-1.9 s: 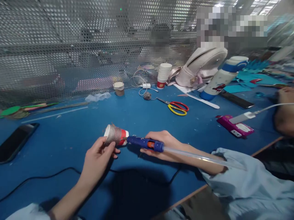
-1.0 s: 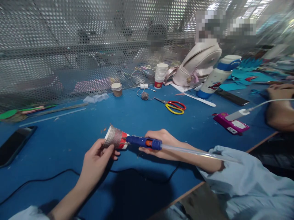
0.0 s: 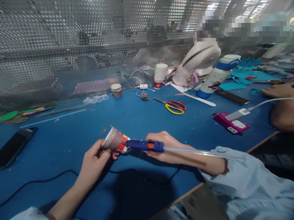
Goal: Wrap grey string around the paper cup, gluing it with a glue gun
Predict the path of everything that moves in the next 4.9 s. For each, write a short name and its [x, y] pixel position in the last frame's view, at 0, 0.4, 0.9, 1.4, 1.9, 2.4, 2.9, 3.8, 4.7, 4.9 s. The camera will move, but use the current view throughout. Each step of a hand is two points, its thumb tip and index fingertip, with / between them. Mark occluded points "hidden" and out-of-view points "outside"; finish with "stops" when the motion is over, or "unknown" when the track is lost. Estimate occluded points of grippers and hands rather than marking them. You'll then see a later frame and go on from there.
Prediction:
paper cup wrapped in grey string: [116, 141] [116, 141] [116, 142] [114, 139] [114, 138] [115, 137] [116, 140] [120, 143] stops
blue hot glue gun: [145, 145] [146, 144] [147, 140] [150, 123] [145, 121] stops
left hand: [111, 148]/[114, 147] [111, 148]/[114, 149] [110, 149]/[113, 150] [109, 145]/[111, 145] [112, 142]/[111, 142] [114, 145]/[113, 144] [117, 146]/[116, 146] [120, 148]/[119, 150] [119, 150]/[119, 153] [119, 151]/[118, 153]
right hand: [146, 150]/[149, 150] [144, 149]/[149, 149] [144, 145]/[150, 146] [145, 130]/[148, 135] [148, 128]/[152, 126] [123, 146]/[127, 133] [128, 148]/[129, 144] [130, 142]/[130, 145] stops

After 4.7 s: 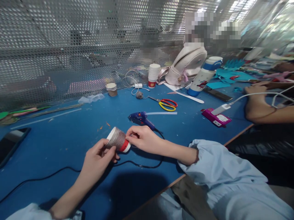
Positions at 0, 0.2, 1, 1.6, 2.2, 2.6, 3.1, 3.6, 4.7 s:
paper cup wrapped in grey string: [118, 140] [118, 140] [119, 142] [118, 140] [120, 137] [115, 136] [116, 138] [113, 136] [117, 139]
left hand: [117, 145]/[116, 148] [116, 146]/[115, 148] [114, 149]/[114, 150] [113, 148]/[115, 149] [116, 146]/[117, 141] [117, 143]/[115, 144] [118, 143]/[116, 142] [115, 141]/[114, 138] [121, 144]/[120, 147]
right hand: [128, 138]/[128, 140] [128, 136]/[128, 140] [128, 137]/[129, 140] [127, 138]/[128, 135] [126, 147]/[124, 131] [125, 144]/[124, 132] [127, 141]/[126, 141] [127, 160]/[132, 158] [123, 140]/[127, 140]

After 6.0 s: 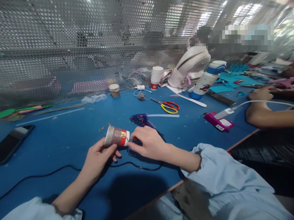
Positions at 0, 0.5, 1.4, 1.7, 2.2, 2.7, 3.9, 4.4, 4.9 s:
paper cup wrapped in grey string: [117, 137] [113, 133] [113, 133] [113, 130] [113, 130] [111, 130] [117, 131] stops
blue hot glue gun: [141, 120] [141, 120] [140, 120] [143, 121] [144, 125] [142, 124] [139, 128] [138, 127] [132, 143]
left hand: [118, 143]/[117, 142] [117, 140]/[114, 136] [116, 138]/[112, 135] [118, 135]/[114, 132] [116, 136]/[113, 134] [114, 136]/[111, 134] [119, 135]/[116, 135] [124, 136]/[119, 134] [121, 139]/[118, 129]
right hand: [127, 143]/[132, 141] [134, 150]/[137, 144] [141, 124]/[138, 125] [142, 128]/[142, 127] [143, 134]/[142, 131] [139, 131]/[141, 133] [134, 136]/[136, 130] [133, 135]/[135, 133] [131, 153]/[129, 144]

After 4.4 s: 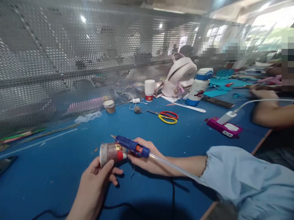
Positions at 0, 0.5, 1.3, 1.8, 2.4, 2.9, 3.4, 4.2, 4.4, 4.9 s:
paper cup wrapped in grey string: [113, 153] [112, 153] [102, 153] [106, 152] [109, 154] [109, 155] [109, 156] stops
blue hot glue gun: [132, 146] [127, 168] [139, 149] [138, 155] [137, 161] [138, 158] [139, 156] [138, 166] [139, 157] [140, 154]
left hand: [118, 159]/[114, 155] [116, 162]/[112, 150] [104, 161]/[103, 158] [108, 160]/[107, 158] [109, 163]/[110, 162] [109, 162]/[110, 161] [107, 163]/[109, 162] [107, 164]/[109, 163] [107, 165]/[109, 162] [106, 166]/[109, 164]
right hand: [130, 156]/[131, 152] [128, 182]/[124, 169] [137, 158]/[137, 155] [134, 164]/[139, 161] [134, 171]/[139, 165] [134, 167]/[140, 163] [136, 165]/[142, 164] [138, 177]/[141, 171] [135, 166]/[143, 164] [135, 163]/[145, 163]

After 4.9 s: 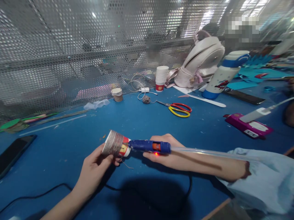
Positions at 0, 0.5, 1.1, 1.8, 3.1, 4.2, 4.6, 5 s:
paper cup wrapped in grey string: [116, 145] [116, 146] [116, 147] [114, 144] [115, 143] [117, 150] stops
blue hot glue gun: [150, 147] [150, 143] [151, 143] [149, 127] [138, 130] stops
left hand: [114, 153]/[117, 151] [113, 155]/[117, 154] [112, 155]/[116, 154] [112, 152]/[114, 149] [115, 151]/[117, 148] [115, 156]/[117, 157] stops
right hand: [143, 154]/[153, 155] [144, 152]/[153, 152] [144, 152]/[151, 152] [143, 133]/[147, 140] [127, 145]/[128, 148] [128, 141]/[130, 144] stops

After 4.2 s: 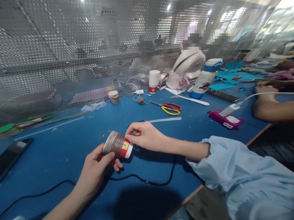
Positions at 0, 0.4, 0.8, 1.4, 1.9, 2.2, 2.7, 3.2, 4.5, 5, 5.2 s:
blue hot glue gun: [136, 126] [136, 126] [136, 126] [136, 126] [136, 126] [136, 126] [136, 126] [136, 126] [140, 128] [143, 124] [147, 135]
left hand: [116, 151]/[117, 152] [116, 152]/[117, 152] [115, 153]/[117, 153] [116, 154]/[117, 153] [115, 156]/[119, 153] [115, 155]/[118, 152] [115, 154]/[118, 150] [117, 148]/[117, 151] [118, 145]/[118, 144] [115, 148]/[116, 147] [115, 147]/[116, 146]
right hand: [126, 136]/[128, 140] [127, 138]/[129, 140] [126, 138]/[129, 141] [127, 141]/[129, 141] [127, 142]/[130, 142] [126, 141]/[130, 141] [124, 158]/[122, 137] [125, 152]/[122, 134] [148, 135]/[157, 133] [145, 133]/[143, 136] [143, 144]/[148, 142]

